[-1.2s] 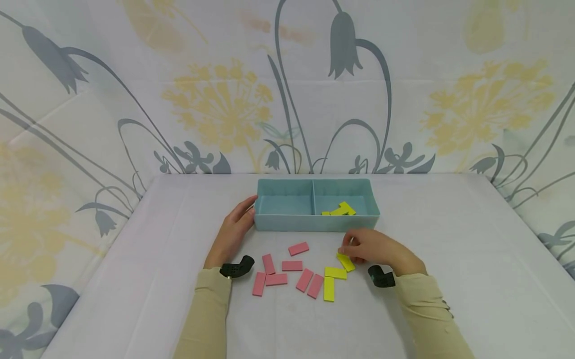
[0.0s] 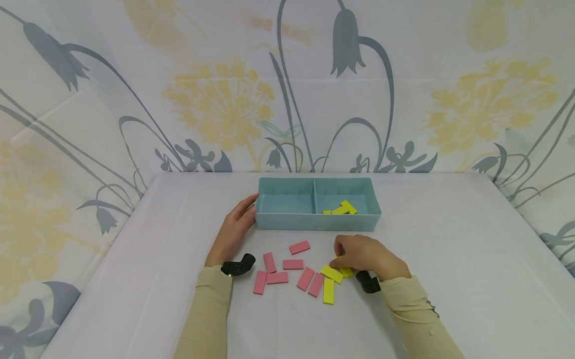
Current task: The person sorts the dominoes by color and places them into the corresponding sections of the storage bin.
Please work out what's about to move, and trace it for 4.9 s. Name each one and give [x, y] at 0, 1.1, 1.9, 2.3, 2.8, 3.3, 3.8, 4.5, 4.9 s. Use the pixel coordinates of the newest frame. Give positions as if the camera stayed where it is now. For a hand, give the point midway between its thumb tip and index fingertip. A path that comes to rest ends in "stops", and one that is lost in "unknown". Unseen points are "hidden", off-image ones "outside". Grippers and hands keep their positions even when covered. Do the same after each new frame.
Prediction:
yellow domino: [346, 270] [345, 266] [342, 250] [341, 241] [342, 227] [346, 215] [346, 207] [341, 207] [341, 206]
right hand: [338, 261] [340, 257] [337, 244] [339, 234] [343, 220] [350, 208] [351, 205] [344, 209] [345, 210]

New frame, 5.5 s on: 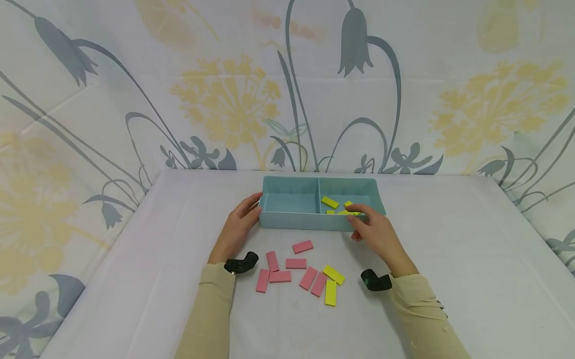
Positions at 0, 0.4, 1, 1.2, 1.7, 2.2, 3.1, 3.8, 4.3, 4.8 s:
right hand: [349, 213] [352, 213] [357, 208] [357, 208] [354, 212] [343, 228] [334, 254] [331, 267] stops

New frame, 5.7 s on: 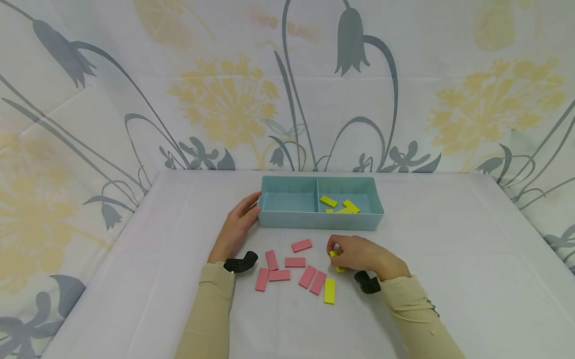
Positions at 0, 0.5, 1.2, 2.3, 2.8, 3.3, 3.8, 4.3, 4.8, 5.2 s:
yellow domino: [337, 261] [339, 260] [338, 248] [353, 218] [361, 210] [359, 202] [355, 204] hidden hidden hidden
right hand: [334, 258] [335, 253] [336, 243] [352, 212] [363, 204] [364, 204] [361, 204] stops

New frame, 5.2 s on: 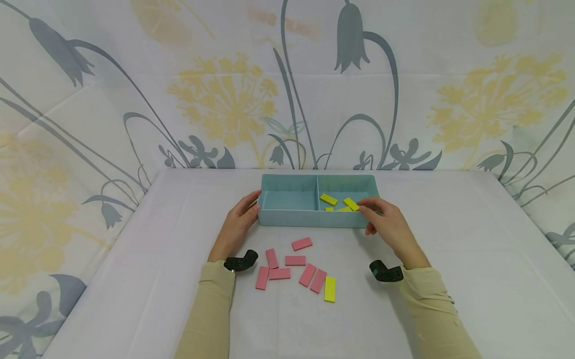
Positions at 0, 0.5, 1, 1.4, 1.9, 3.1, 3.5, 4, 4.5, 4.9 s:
yellow domino: [330, 289] [330, 289] [330, 289] [330, 289] [330, 289] [330, 289] [325, 291] [320, 292] [321, 287] [325, 274]
right hand: [360, 206] [363, 202] [341, 229] [335, 246] [333, 265] [334, 278] [330, 278] [323, 287] [320, 288] [324, 276]

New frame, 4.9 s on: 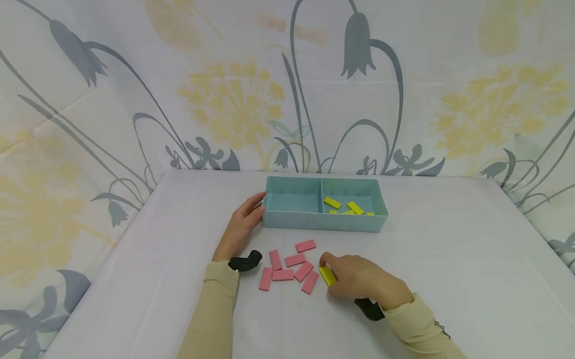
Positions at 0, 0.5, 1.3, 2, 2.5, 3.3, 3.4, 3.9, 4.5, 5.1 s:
yellow domino: [329, 276] [331, 266] [341, 234] [360, 208] [373, 204] [376, 205] [375, 204] [363, 206] stops
right hand: [327, 278] [329, 267] [342, 236] [359, 212] [372, 207] [373, 207] [371, 208] [369, 208] [380, 206] [387, 204]

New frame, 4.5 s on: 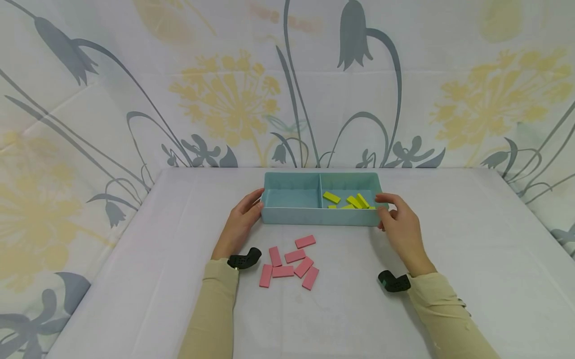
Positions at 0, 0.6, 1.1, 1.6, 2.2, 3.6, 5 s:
left hand: [266, 197] [265, 197] [265, 197] [265, 197] [264, 208] [280, 246] [281, 242]

